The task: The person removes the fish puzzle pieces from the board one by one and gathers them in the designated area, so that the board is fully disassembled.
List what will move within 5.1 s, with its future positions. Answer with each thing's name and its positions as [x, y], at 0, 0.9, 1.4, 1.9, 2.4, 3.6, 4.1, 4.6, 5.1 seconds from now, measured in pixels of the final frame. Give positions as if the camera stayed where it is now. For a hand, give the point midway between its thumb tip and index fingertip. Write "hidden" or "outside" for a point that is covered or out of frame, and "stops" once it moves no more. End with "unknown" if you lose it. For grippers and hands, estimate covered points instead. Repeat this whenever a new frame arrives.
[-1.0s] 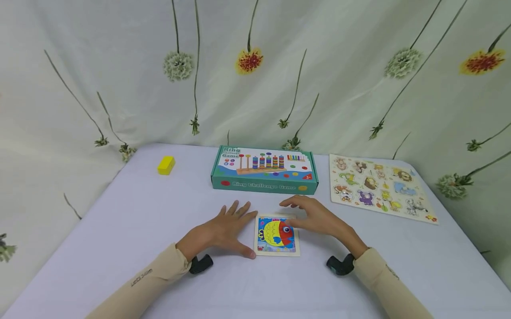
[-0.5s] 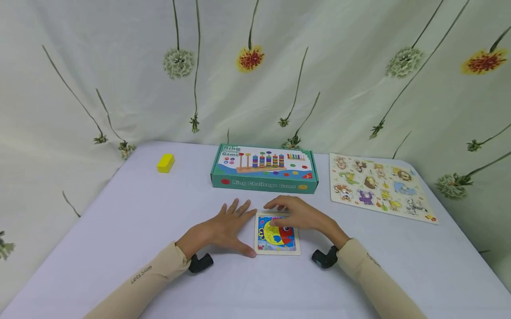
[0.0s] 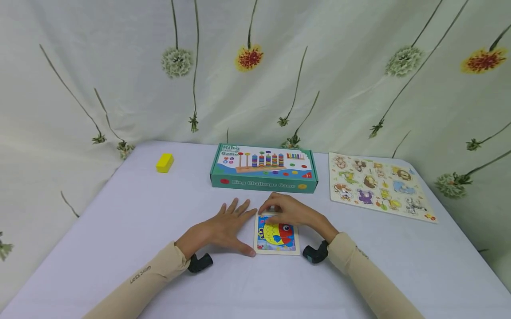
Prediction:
blue corner puzzle piece with pink spot: [263, 221] [263, 221] [263, 221] [263, 221] [263, 221] [264, 219] [264, 219] [266, 215] [284, 213]
right hand: [252, 217] [253, 220] [252, 220] [252, 220] [254, 219] [253, 216] [254, 215] [257, 210] [276, 209]

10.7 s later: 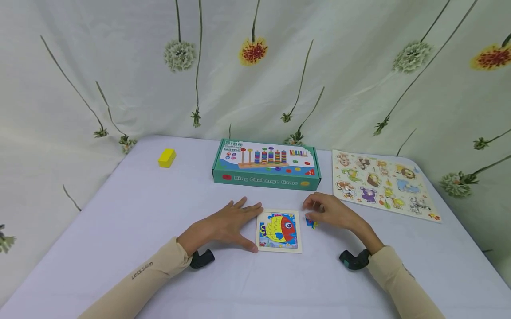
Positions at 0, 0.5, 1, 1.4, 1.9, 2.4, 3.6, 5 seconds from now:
right hand: [294, 213] [275, 211] [265, 216] [264, 219] [264, 220] [264, 220] [268, 218] [268, 216]

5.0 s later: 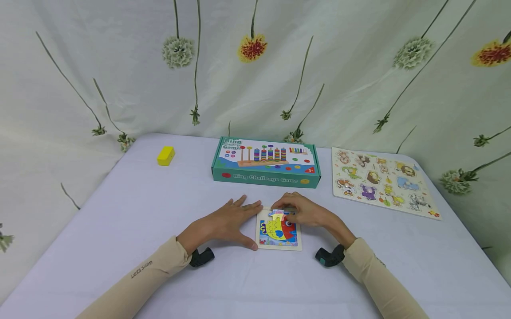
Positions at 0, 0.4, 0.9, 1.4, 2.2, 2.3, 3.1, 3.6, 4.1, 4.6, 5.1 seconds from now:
yellow, blue and pink edge puzzle piece: [277, 215] [276, 215] [276, 215] [275, 212] [289, 208] [291, 208] [312, 209] [323, 214] [329, 216] stops
right hand: [268, 213] [268, 213] [267, 213] [268, 209] [282, 204] [285, 206] [308, 207] [318, 211] [325, 215] stops

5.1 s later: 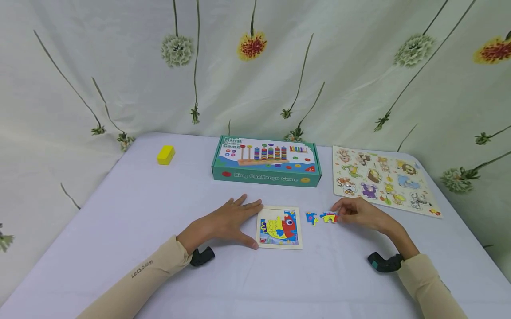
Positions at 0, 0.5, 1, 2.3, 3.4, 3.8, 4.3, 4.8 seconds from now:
right hand: [325, 215] [325, 215] [324, 215] [290, 207] [279, 219] stops

